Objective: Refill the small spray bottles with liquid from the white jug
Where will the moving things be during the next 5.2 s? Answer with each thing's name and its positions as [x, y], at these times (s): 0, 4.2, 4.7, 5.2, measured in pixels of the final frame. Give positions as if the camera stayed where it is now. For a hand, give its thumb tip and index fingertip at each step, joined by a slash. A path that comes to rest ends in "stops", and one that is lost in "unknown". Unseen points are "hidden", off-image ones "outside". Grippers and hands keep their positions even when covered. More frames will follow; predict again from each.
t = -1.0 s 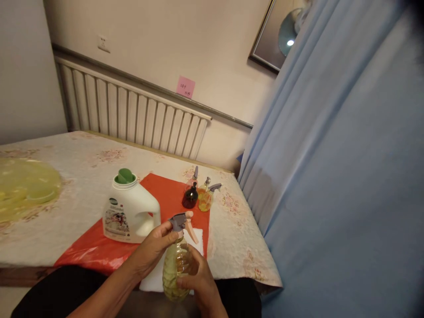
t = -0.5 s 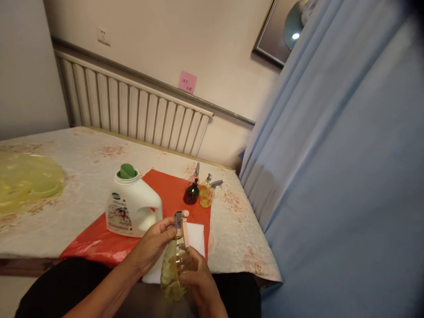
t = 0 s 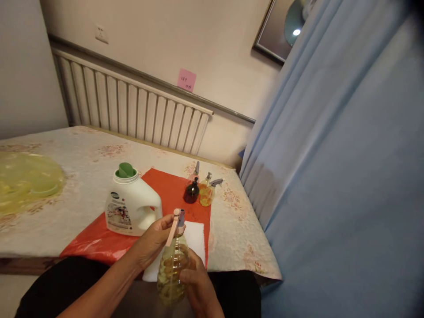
clear spray bottle with peach trigger: [173, 269] [140, 172] stops
dark green pump bottle: [191, 193] [188, 189] [185, 186] [178, 197]
right hand: [179, 278]/[176, 247] [184, 193]/[196, 187] [180, 191]/[191, 186] [176, 205]/[185, 191]

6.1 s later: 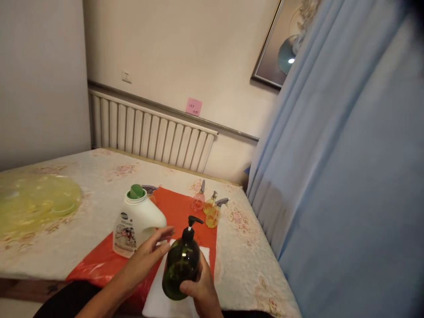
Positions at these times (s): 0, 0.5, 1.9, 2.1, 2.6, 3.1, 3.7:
dark green pump bottle: [181, 268] [176, 292] [176, 294] [176, 293] [175, 294] [176, 294] [176, 291]
black pump head with tube: [191, 224] [184, 239] [179, 242] [180, 242] [174, 231] [156, 215] [143, 221]
left hand: [171, 242]/[175, 230] [181, 254]/[189, 243] [178, 258]/[186, 241] [178, 257]/[186, 243] [178, 248]/[181, 232] [161, 222]/[163, 213] [147, 224]/[148, 217]
right hand: [181, 290]/[185, 244] outside/[177, 258] outside/[179, 260] outside/[179, 259] outside/[178, 261] outside/[178, 261] outside/[181, 258]

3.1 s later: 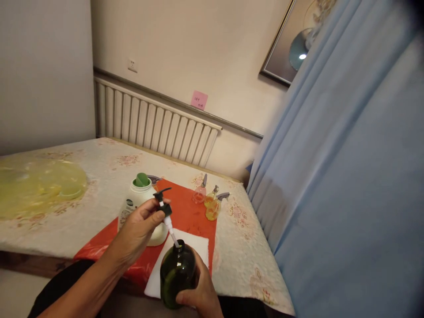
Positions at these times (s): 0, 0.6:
black pump head with tube: [162, 201] [149, 207]
left hand: [167, 209]/[168, 201] [153, 210]/[153, 204]

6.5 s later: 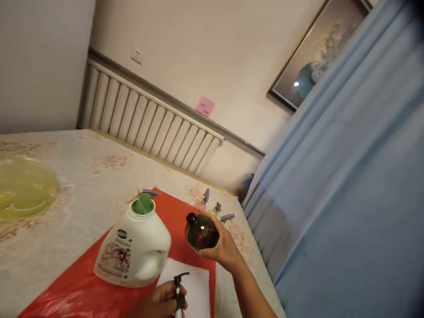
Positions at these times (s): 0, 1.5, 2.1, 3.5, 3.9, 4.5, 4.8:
dark green pump bottle: [201, 232] [198, 311] outside outside outside outside outside
black pump head with tube: [179, 290] [192, 259] [193, 265] [198, 267] [199, 265] [201, 267] [201, 269]
left hand: [184, 297]/[186, 292] [207, 286]/[207, 261] [210, 291]/[211, 265] [219, 295]/[214, 265] [218, 293]/[216, 266] [220, 296]/[216, 269] [217, 298]/[216, 273]
right hand: [198, 254]/[202, 216] outside/[214, 288] outside/[211, 292] outside/[214, 292] outside/[216, 292] outside/[212, 295] outside/[211, 295]

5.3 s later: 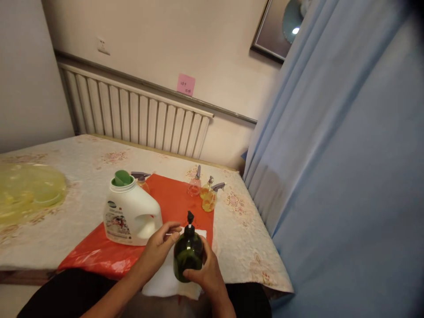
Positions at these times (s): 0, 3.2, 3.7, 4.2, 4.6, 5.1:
dark green pump bottle: [189, 256] [152, 182] stops
black pump head with tube: [190, 222] [151, 168] stops
yellow ribbed spray bottle: [209, 202] [210, 203] [212, 204] [208, 211] [196, 228] [181, 266]
gray spray head with pale green trigger: [218, 187] [222, 190] [226, 190] [225, 192] [215, 198] [195, 212]
right hand: [186, 275]/[193, 235] [204, 201]/[214, 200] [207, 201]/[217, 201] [204, 209]/[214, 203] [197, 229]/[206, 214] [189, 276]/[188, 239]

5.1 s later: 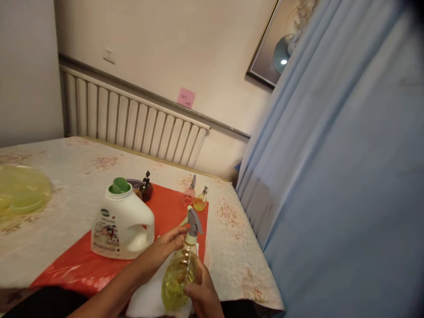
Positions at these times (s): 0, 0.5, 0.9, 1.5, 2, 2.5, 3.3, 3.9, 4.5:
yellow ribbed spray bottle: [178, 279] [174, 294] [170, 295] [172, 289] [166, 301] [164, 303] [165, 301] [169, 299] [170, 301]
gray spray head with pale green trigger: [193, 223] [186, 228] [179, 229] [184, 231] [177, 242] [173, 240] [170, 241] [170, 226] [167, 216]
left hand: [184, 236]/[190, 230] [179, 233]/[183, 225] [183, 240]/[184, 230] [176, 236]/[179, 234] [182, 250]/[184, 246] [177, 252]/[181, 245] [181, 254]/[176, 251] [182, 238]/[179, 237] [182, 228]/[180, 224]
right hand: [186, 290]/[185, 251] [185, 307]/[177, 264] [179, 298]/[172, 266] [178, 290]/[176, 259] [172, 308]/[167, 269] [171, 310]/[167, 270] [171, 313]/[168, 268] [172, 316]/[170, 268] outside/[172, 268]

